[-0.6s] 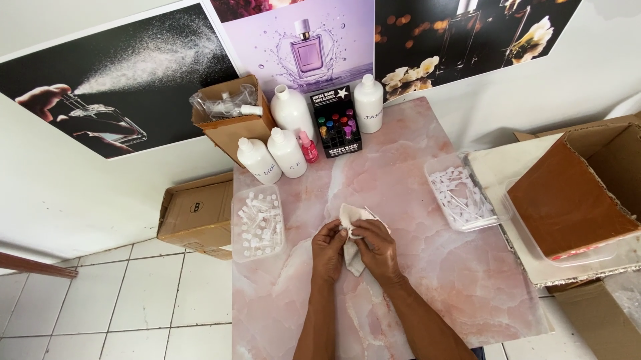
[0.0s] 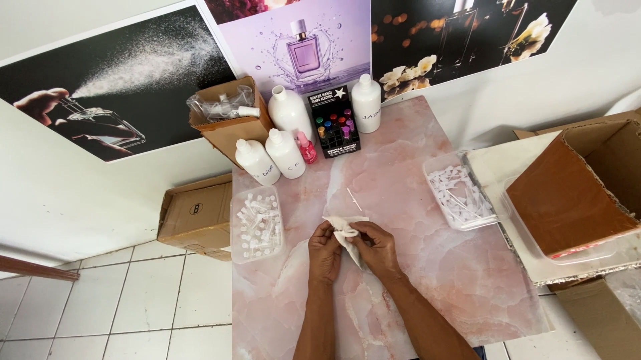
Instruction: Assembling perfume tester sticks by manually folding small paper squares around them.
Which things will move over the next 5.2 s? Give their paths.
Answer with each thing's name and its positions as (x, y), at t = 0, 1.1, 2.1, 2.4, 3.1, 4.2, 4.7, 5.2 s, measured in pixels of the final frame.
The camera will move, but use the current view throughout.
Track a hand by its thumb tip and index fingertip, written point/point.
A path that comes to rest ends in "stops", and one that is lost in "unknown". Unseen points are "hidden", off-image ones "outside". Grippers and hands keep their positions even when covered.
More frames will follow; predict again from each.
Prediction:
right hand: (347, 236)/(349, 225) (347, 239)/(349, 230) (351, 232)/(350, 227) (349, 231)/(349, 229) (350, 235)/(349, 238) (355, 235)/(349, 239) stops

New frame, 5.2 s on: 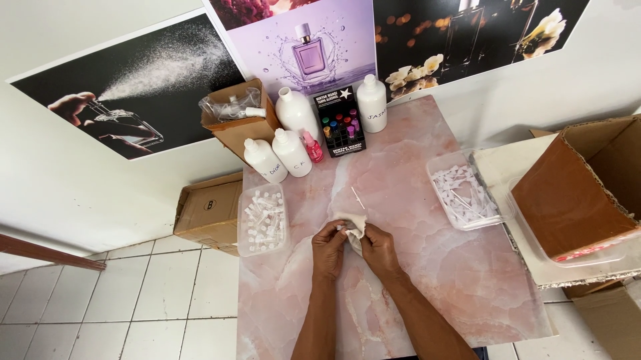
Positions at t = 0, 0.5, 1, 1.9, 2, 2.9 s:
white cloth square: (354, 229) (353, 232) (366, 224) (337, 264) stops
left hand: (348, 228)/(345, 222) (349, 228)/(346, 222) (327, 229)/(329, 227) (341, 240)/(338, 234) (340, 240)/(338, 235) (254, 232)/(257, 222)
right hand: (360, 232)/(352, 233) (350, 235)/(353, 237) (413, 208)/(374, 201) (345, 240)/(338, 229) (342, 251)/(334, 232) (272, 227)/(270, 211)

